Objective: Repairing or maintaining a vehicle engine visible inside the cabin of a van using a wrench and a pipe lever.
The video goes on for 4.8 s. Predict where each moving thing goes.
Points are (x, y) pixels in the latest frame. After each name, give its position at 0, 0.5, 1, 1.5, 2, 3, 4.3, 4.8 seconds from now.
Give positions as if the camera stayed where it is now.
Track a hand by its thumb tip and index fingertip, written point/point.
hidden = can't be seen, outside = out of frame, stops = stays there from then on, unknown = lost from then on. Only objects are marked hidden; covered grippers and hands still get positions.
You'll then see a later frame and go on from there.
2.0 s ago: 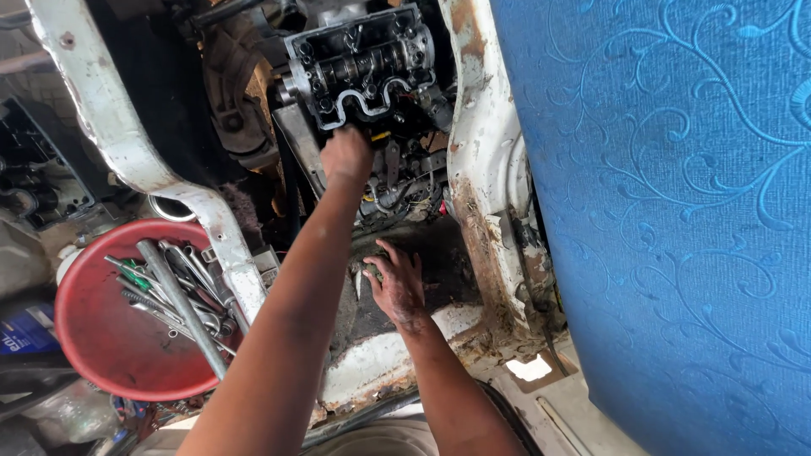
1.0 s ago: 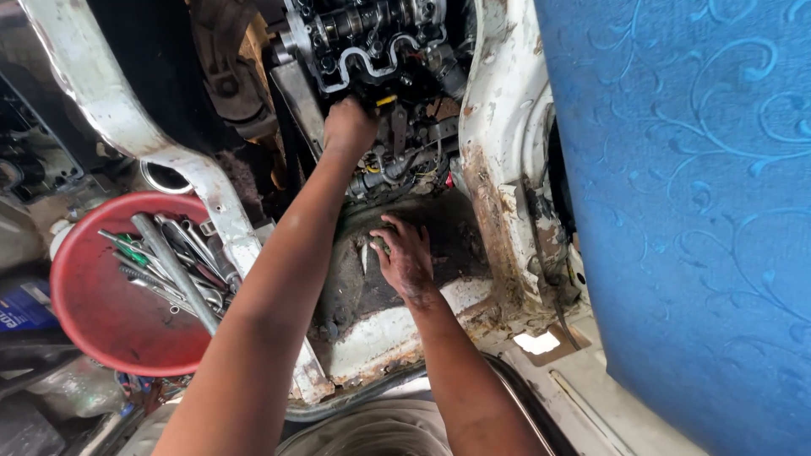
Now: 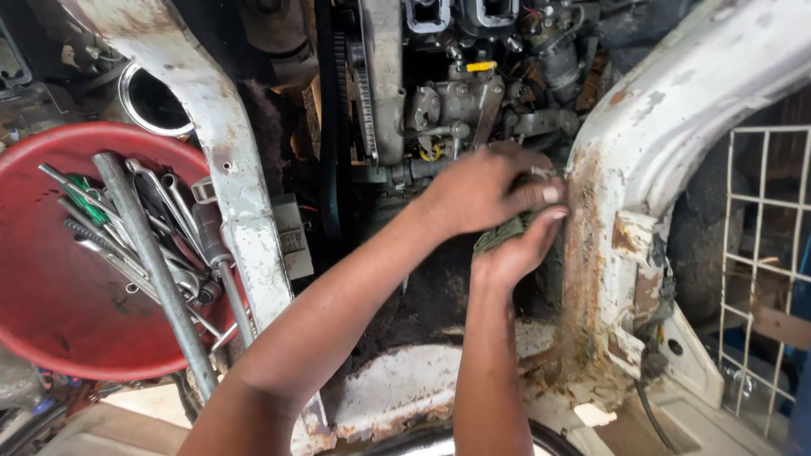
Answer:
green rag: (502, 233) (502, 99) (492, 97) (484, 95) (440, 236) hidden hidden hidden
left hand: (549, 188)/(536, 164) (467, 89)/(449, 29) (458, 82)/(444, 33) (455, 91)/(448, 40) (469, 94)/(453, 59) (474, 54)/(462, 70) (483, 58)/(456, 80) (463, 70)/(456, 80)
right hand: (551, 204)/(541, 175) (492, 89)/(502, 59) (465, 83)/(469, 31) (470, 91)/(470, 44) (423, 215)/(422, 212) (413, 223)/(418, 201) stops

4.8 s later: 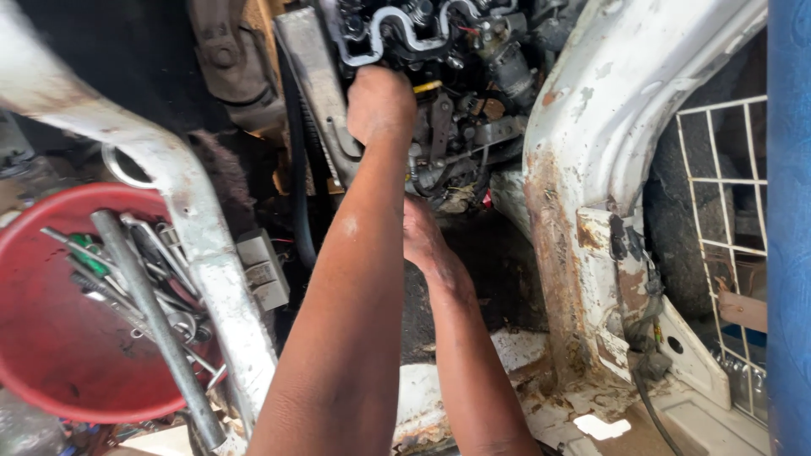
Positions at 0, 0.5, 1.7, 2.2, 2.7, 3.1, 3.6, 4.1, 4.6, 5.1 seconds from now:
green rag: hidden hidden (354, 454) (353, 391) outside (368, 450) outside outside (131, 420) (112, 266)
left hand: (384, 73)/(384, 84) (357, 307)/(349, 259) outside/(346, 430) (377, 422)/(373, 380) outside outside/(387, 434) outside/(398, 442) outside (125, 419)/(127, 413) (105, 255)/(99, 246)
right hand: (370, 217)/(372, 199) (378, 207)/(362, 199) outside/(337, 435) unknown

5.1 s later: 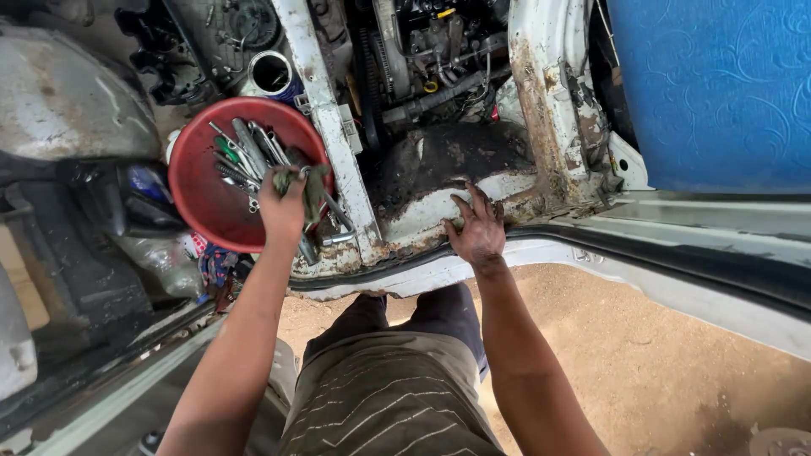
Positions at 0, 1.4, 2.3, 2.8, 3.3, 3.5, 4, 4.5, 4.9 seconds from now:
green rag: (305, 187) (319, 113) stops
left hand: (302, 179)/(299, 173) (325, 89)/(313, 120) (325, 85)/(313, 118) (326, 89)/(313, 121) (325, 90)/(311, 122) (325, 91)/(310, 124) (325, 91)/(309, 123) stops
right hand: (444, 223)/(454, 194) outside/(438, 7) outside/(436, 1) outside/(438, 0) (420, 0)/outside (420, 2)/(437, 9) outside/(438, 8) (423, 9)/(441, 2) (423, 64)/(427, 50)

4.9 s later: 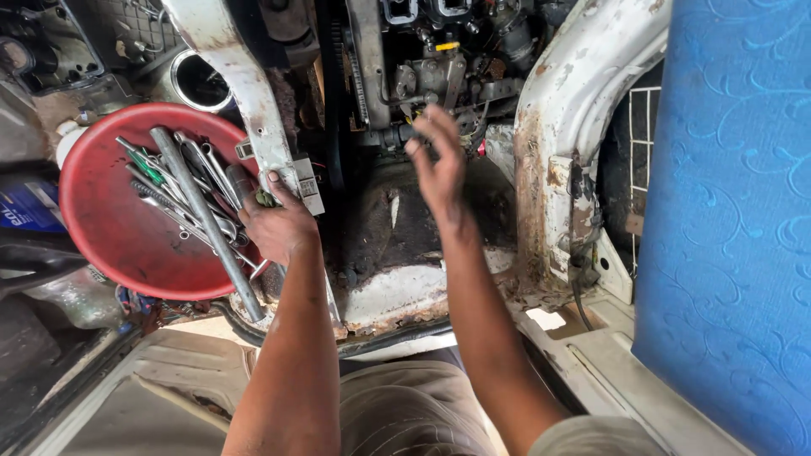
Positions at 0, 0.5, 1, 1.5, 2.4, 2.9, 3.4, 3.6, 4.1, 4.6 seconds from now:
green rag: (266, 198) (380, 197) (429, 184) (430, 181) (431, 181) (429, 180) (430, 180) (430, 183) (430, 180) (435, 186)
left hand: (272, 171)/(250, 193) (362, 208)/(356, 170) (435, 36)/(436, 51) (436, 33)/(417, 52) (449, 33)/(430, 52) (443, 42)/(430, 55) (446, 40)/(429, 54) (443, 41)/(429, 54) (455, 34)/(429, 48) (451, 28)/(433, 47)
right hand: (403, 142)/(409, 124) (363, 218)/(362, 182) (427, 199)/(438, 182) stops

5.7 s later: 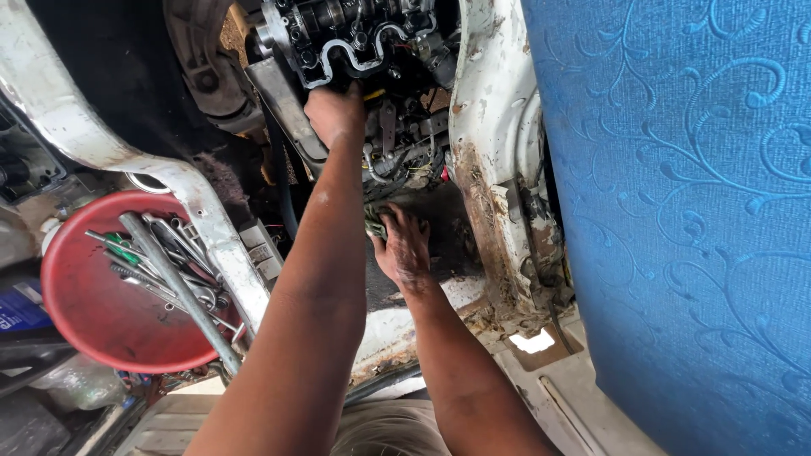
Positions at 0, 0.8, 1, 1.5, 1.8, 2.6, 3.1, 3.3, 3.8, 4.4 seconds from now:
left hand: (357, 84)/(339, 98) (358, 85)/(344, 102) (354, 86)/(345, 105) (351, 86)/(347, 110) (355, 88)/(349, 103) (356, 81)/(351, 97) (376, 203)/(354, 173) (316, 273)/(308, 251) (244, 237)/(229, 220) (236, 233)/(220, 222)

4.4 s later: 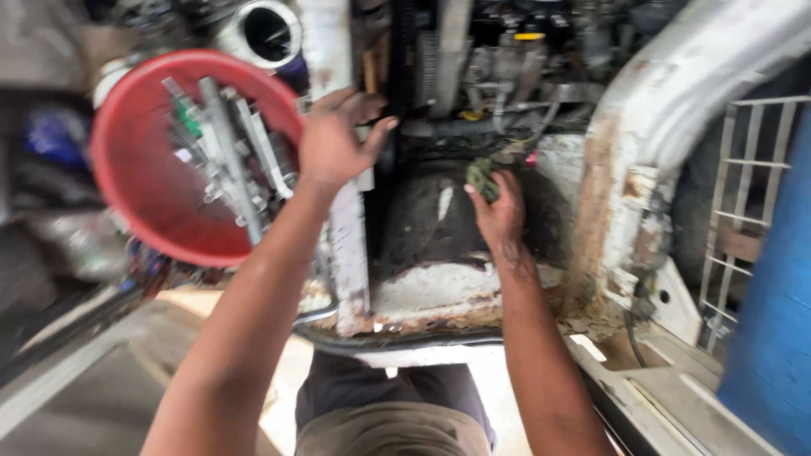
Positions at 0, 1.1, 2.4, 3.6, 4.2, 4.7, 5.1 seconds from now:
green rag: (482, 180) (438, 202) (443, 201) stops
long grey metal pipe: (231, 162) (231, 162) (67, 159) (3, 255) stops
thin T-handle socket wrench: (258, 203) (258, 203) (258, 203) (224, 203) (200, 225) (202, 232) (202, 231)
large open-end spanner: hidden (206, 153) (206, 153) hidden (188, 187) (211, 175) (211, 175)
left hand: (399, 120)/(386, 103) (271, 184)/(228, 188) (163, 184)/(141, 164) (219, 177)/(199, 175) (200, 195)/(177, 177) (198, 197)/(192, 180) (196, 194)/(192, 182)
right hand: (470, 191)/(486, 176) (427, 220)/(431, 202) (431, 219)/(434, 201) stops

